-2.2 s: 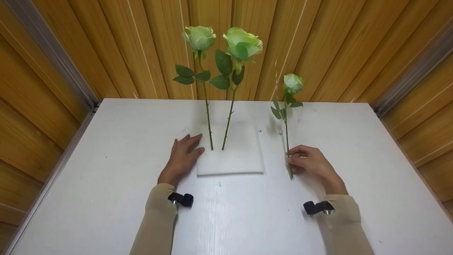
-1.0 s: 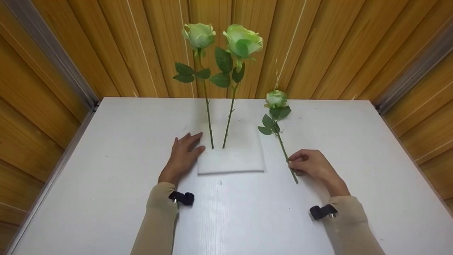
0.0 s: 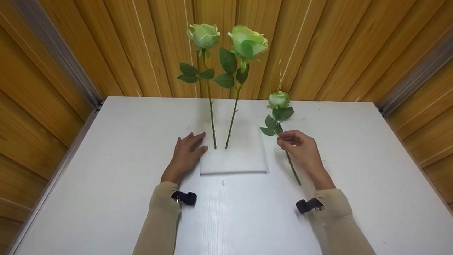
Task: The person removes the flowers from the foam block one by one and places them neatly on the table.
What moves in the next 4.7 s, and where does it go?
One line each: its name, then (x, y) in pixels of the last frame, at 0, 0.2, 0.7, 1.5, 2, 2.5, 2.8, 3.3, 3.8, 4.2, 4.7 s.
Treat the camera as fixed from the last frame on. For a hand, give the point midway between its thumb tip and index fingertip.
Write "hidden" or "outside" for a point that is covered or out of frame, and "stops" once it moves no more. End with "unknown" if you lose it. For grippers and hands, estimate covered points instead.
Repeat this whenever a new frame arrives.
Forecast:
large pale green artificial rose: (238, 93) (238, 93) (238, 93) (238, 93) (237, 92) (242, 92) (246, 92) (250, 91) (254, 91) (260, 88) (263, 83)
right hand: (284, 142) (276, 139) (254, 142) (233, 142) (230, 142) (231, 141) (232, 141) (233, 141) (234, 139) (236, 137) (245, 138)

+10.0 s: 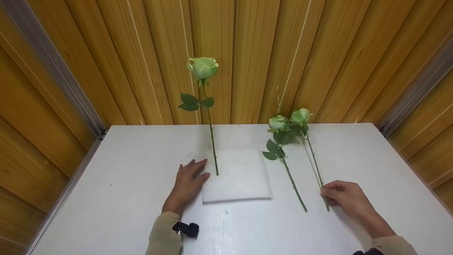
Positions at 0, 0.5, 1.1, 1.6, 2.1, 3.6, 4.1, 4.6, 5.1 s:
right hand: (326, 193) (326, 194) (326, 189) (310, 177) (289, 171) (238, 168) (230, 169) (226, 167) (220, 168)

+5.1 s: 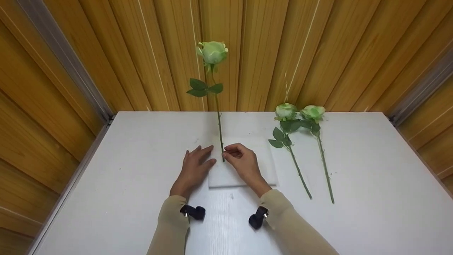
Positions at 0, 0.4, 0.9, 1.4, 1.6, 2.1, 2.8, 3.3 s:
pale green artificial rose: (217, 105) (218, 104) (218, 105) (225, 104) (230, 103) (236, 101) (255, 92) (282, 93)
right hand: (227, 154) (226, 156) (225, 156) (226, 155) (227, 154) (230, 153) (254, 149) (279, 150)

